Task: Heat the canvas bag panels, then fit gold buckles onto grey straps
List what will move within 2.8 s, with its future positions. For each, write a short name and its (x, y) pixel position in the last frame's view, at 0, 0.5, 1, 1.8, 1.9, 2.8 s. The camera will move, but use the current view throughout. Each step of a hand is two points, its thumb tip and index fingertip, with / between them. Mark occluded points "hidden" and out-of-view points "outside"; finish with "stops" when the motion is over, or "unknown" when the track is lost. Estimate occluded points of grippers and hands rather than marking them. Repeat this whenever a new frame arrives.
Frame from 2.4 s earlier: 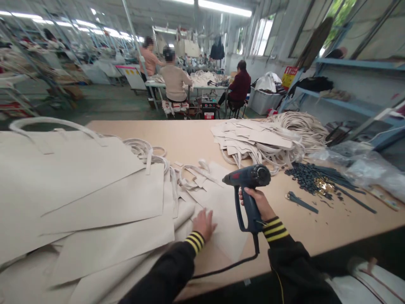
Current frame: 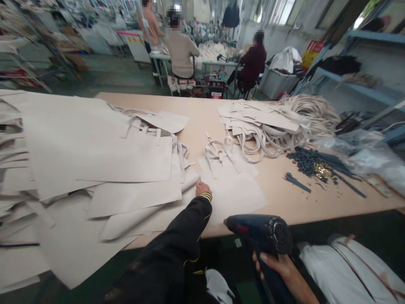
dark blue heat gun: (261, 239) (305, 213) (246, 144) (236, 153) (222, 152) (265, 218)
beige canvas bag panel with handle: (229, 194) (185, 182) (137, 168) stops
beige canvas bag panel with handle: (246, 170) (246, 170) (246, 170) (218, 181) (215, 180) (224, 181)
right hand: (262, 255)/(255, 258) (294, 219)/(285, 219) (243, 144)/(240, 147) (233, 154)/(232, 157) (220, 157)/(219, 162) (260, 227)/(257, 226)

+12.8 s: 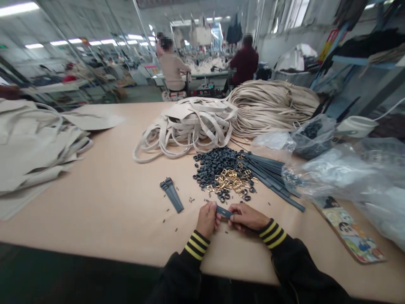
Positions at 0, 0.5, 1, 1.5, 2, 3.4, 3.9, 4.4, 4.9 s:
grey strap: (230, 216) (251, 205) (252, 206) (254, 198) (249, 201) hidden (235, 216) (237, 215) (236, 218)
gold buckle: hidden hidden hidden (228, 185) (227, 194) (227, 204) (221, 205) (216, 203) (225, 214)
left hand: (217, 201)/(218, 212) (209, 205)/(209, 205) (224, 204)/(226, 202) (228, 189)/(229, 191) (226, 188)/(223, 192) (229, 205)/(226, 208) (226, 203)/(224, 204) (218, 201)/(215, 203) (226, 210)/(222, 210)
right hand: (228, 219)/(229, 219) (248, 205)/(249, 208) (248, 206)/(245, 206) (247, 199)/(248, 203) (243, 203)/(242, 207) unknown

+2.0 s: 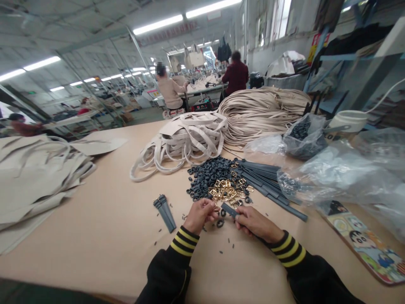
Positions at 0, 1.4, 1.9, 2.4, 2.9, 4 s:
grey strap: (237, 216) hidden (219, 236) (220, 235) (219, 239) (215, 237)
gold buckle: (218, 209) (219, 221) (210, 222) (204, 222) (214, 233) (215, 232)
left hand: (216, 202)/(214, 207) (220, 222)/(218, 225) (214, 220)/(214, 222) (205, 219)/(204, 221) (215, 229)/(212, 228) (215, 229)/(216, 232)

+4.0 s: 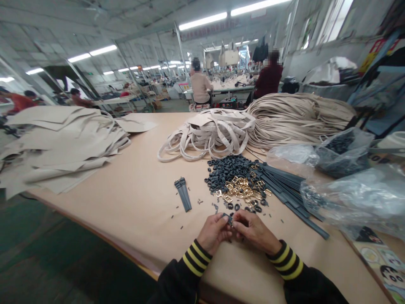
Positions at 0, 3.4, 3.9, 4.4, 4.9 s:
grey strap: (234, 221) hidden (235, 232) (229, 235) (227, 225)
gold buckle: (230, 220) hidden hidden hidden (215, 225)

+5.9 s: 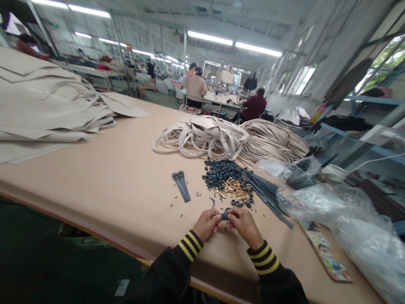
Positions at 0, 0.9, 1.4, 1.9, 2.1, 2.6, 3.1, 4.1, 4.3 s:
grey strap: (230, 214) (234, 209) (231, 209) (233, 218) (232, 222) (231, 225) (229, 228) (226, 219) (228, 223)
small grey keeper loop: (225, 216) (224, 217) (220, 216) (230, 218) (229, 222) (229, 224) (228, 228) (226, 219) (227, 223)
left hand: (223, 214)/(220, 220) (222, 214)/(226, 219) (223, 217)/(225, 216) (225, 216)/(224, 220) (226, 217)/(224, 224) (226, 221)/(225, 226) (227, 224)/(225, 225) (225, 215)/(224, 218) (226, 218)/(225, 221)
right hand: (228, 214)/(225, 215) (226, 216)/(223, 218) (223, 216)/(221, 221) (237, 220)/(236, 220) (236, 226)/(237, 230) (232, 225)/(239, 237) (228, 228)/(234, 240) (227, 220)/(231, 228) (228, 223)/(230, 232)

